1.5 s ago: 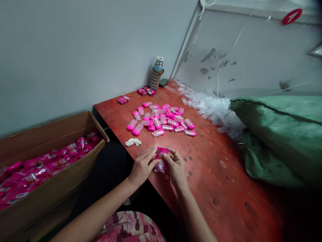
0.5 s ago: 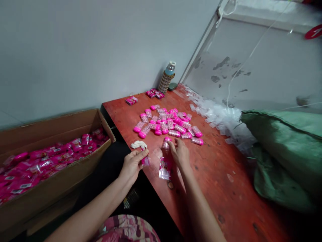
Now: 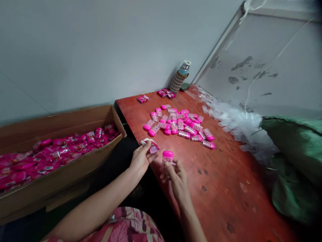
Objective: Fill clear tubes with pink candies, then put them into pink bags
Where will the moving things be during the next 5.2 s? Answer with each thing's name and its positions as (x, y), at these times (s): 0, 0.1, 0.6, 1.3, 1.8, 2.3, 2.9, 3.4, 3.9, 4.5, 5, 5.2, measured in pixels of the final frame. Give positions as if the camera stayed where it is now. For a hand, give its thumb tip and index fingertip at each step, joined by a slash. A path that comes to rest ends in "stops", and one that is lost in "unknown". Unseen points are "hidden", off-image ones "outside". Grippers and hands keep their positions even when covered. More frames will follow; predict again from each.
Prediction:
pink printed bag: (153, 147) (155, 148) (160, 145) (164, 150) (160, 153) hidden hidden hidden hidden hidden hidden hidden
pink printed bag: hidden hidden hidden hidden hidden (171, 163) (171, 163) (169, 154) (172, 155) (170, 153) (161, 154) (159, 153)
left hand: (151, 142)/(150, 143) (153, 142)/(153, 145) (163, 150)/(160, 151) (167, 157)/(166, 165) (165, 161)/(165, 168) (131, 140)/(134, 137) (153, 144)/(154, 141) (168, 153)/(170, 150) (172, 154)/(173, 155) (171, 154)/(168, 153) (163, 154)/(162, 156) (160, 153)/(159, 155)
right hand: (168, 161)/(167, 160) (162, 165)/(162, 163) (161, 162)/(162, 161) (164, 164)/(164, 165) (164, 163)/(167, 163) (172, 174)/(175, 162) (172, 164)/(173, 154) (179, 160)/(180, 152) (179, 153)/(182, 149) (177, 150)/(178, 145) (212, 133)/(206, 127) (212, 135)/(206, 131)

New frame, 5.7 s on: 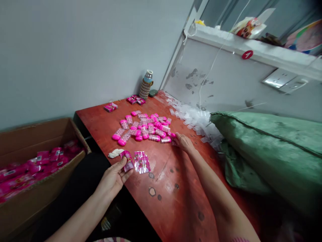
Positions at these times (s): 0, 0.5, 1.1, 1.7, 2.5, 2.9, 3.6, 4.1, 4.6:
clear candy tube with pink cap: (175, 137) (132, 177) (127, 175) (129, 177) (131, 179) (129, 175) hidden hidden hidden
pink printed bag: hidden hidden hidden hidden hidden hidden (139, 162) (147, 165) (144, 167)
left hand: (126, 160)/(125, 159) (122, 156)/(122, 158) (125, 158)/(126, 166) (132, 164)/(130, 172) (133, 169)/(132, 179) (132, 169)/(132, 176) (123, 164)/(126, 156) (144, 167)/(148, 161) (146, 167)/(146, 170)
right hand: (176, 138)/(176, 137) (135, 178)/(134, 179) (131, 174)/(130, 176) (133, 174)/(130, 177) (135, 173)/(132, 179) (135, 178)/(138, 173) (147, 170)/(145, 173) (155, 165)/(157, 160) (159, 153)/(159, 152)

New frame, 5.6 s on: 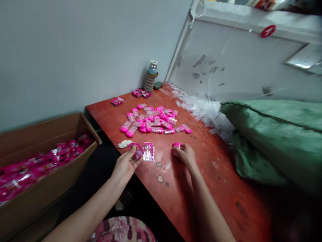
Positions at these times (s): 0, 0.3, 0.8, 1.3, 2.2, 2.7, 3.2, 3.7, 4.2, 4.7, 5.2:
pink printed bag: (136, 151) (136, 150) (137, 147) (144, 149) (103, 144) hidden hidden hidden hidden hidden hidden
clear candy tube with pink cap: (177, 148) (150, 162) (143, 161) (143, 166) hidden hidden hidden hidden hidden hidden hidden
pink printed bag: hidden hidden hidden hidden (146, 150) (146, 150) (152, 150) (148, 152) (144, 154) (142, 153) (138, 151)
clear candy tube with pink cap: (186, 128) (186, 128) (186, 128) (186, 128) (186, 128) (186, 128) (186, 128) (186, 128) (187, 129) (187, 147) (157, 161)
left hand: (135, 148)/(135, 148) (136, 148)/(135, 149) (138, 147)/(138, 152) (146, 154)/(144, 161) (101, 148)/(113, 148) (149, 156)/(149, 148) (151, 158)/(150, 149) (147, 156)/(148, 157) (142, 155)/(141, 156) (141, 155)/(141, 155) (137, 150)/(137, 151)
right hand: (174, 146)/(177, 147) (151, 163)/(152, 159) (143, 162)/(149, 155) (146, 162)/(152, 154) (143, 161)/(146, 157) (159, 162)/(159, 161) (156, 151)/(159, 145) (168, 141)/(168, 140) (187, 129)/(183, 126) (192, 147)/(186, 141) (164, 160)/(159, 159)

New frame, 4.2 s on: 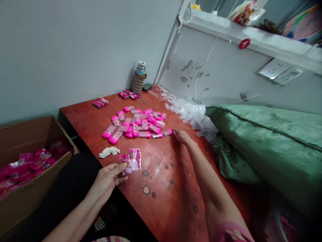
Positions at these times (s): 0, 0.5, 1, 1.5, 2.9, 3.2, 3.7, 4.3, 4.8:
pink printed bag: (128, 165) (126, 164) (122, 161) (117, 160) (124, 156) (126, 162) (116, 168) hidden hidden
clear candy tube with pink cap: (176, 132) (175, 152) (143, 172) (130, 173) (128, 174) (129, 172) hidden hidden hidden
pink printed bag: hidden hidden hidden hidden hidden hidden (131, 161) (131, 161) (138, 160)
left hand: (126, 165)/(126, 166) (125, 166)/(125, 166) (121, 160)/(120, 161) (121, 161)/(122, 162) (129, 166)/(131, 170) (130, 169)/(132, 172) (116, 176)/(120, 178) (135, 164)/(134, 155) (136, 168)/(139, 159)
right hand: (175, 133)/(172, 130) (180, 152)/(175, 146) (150, 170)/(146, 169) (133, 177)/(135, 170) (133, 176)/(133, 171) (133, 178)/(134, 172) (124, 181)/(129, 174) (142, 174)/(141, 173) (143, 160)/(147, 154)

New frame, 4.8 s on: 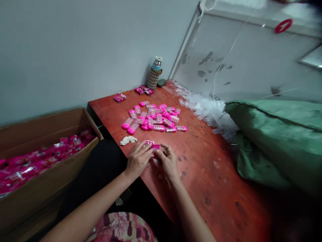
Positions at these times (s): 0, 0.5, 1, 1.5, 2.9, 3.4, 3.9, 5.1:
pink printed bag: (154, 148) (153, 152) (144, 152) (140, 151) (147, 148) (146, 150) (146, 150) (142, 153)
clear candy tube with pink cap: (182, 128) (182, 128) (181, 132) (185, 142) (149, 164) (148, 163) (148, 161) hidden
left hand: (152, 155)/(155, 148) (153, 153)/(153, 156) (145, 150)/(143, 154) (139, 146)/(138, 148) (151, 155)/(150, 159) (150, 157)/(149, 163) (149, 156)/(148, 161) (148, 160)/(148, 165)
right hand: (159, 149)/(161, 145) (167, 139)/(166, 138) (181, 135)/(178, 134) (182, 142)/(182, 144) (151, 163)/(149, 164) (149, 163)/(148, 164) (148, 164)/(149, 163) (149, 163)/(151, 161)

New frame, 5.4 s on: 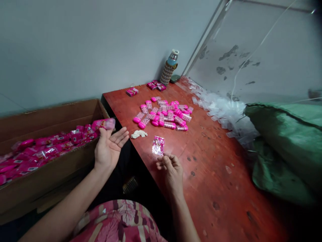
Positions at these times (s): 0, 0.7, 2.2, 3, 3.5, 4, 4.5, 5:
pink printed bag: (158, 145) (158, 145) (160, 144) (145, 139) (145, 139) (144, 138) (143, 136) (146, 137)
clear candy tube with pink cap: (182, 128) (182, 128) (182, 128) (183, 130) (186, 135) (180, 142) (167, 147) (150, 152)
left hand: (111, 130)/(123, 128) (139, 134)/(143, 132) (158, 143)/(158, 145) (147, 140)/(147, 141) (144, 138)/(144, 137) (143, 137)/(143, 137) (142, 135)/(142, 136) (146, 137)/(146, 140)
right hand: (164, 157)/(164, 156) (166, 160)/(164, 162) (165, 140)/(168, 137) (179, 133)/(178, 133) (182, 135)/(184, 137) (179, 142)/(183, 142) (168, 148)/(166, 152) (151, 151)/(149, 156)

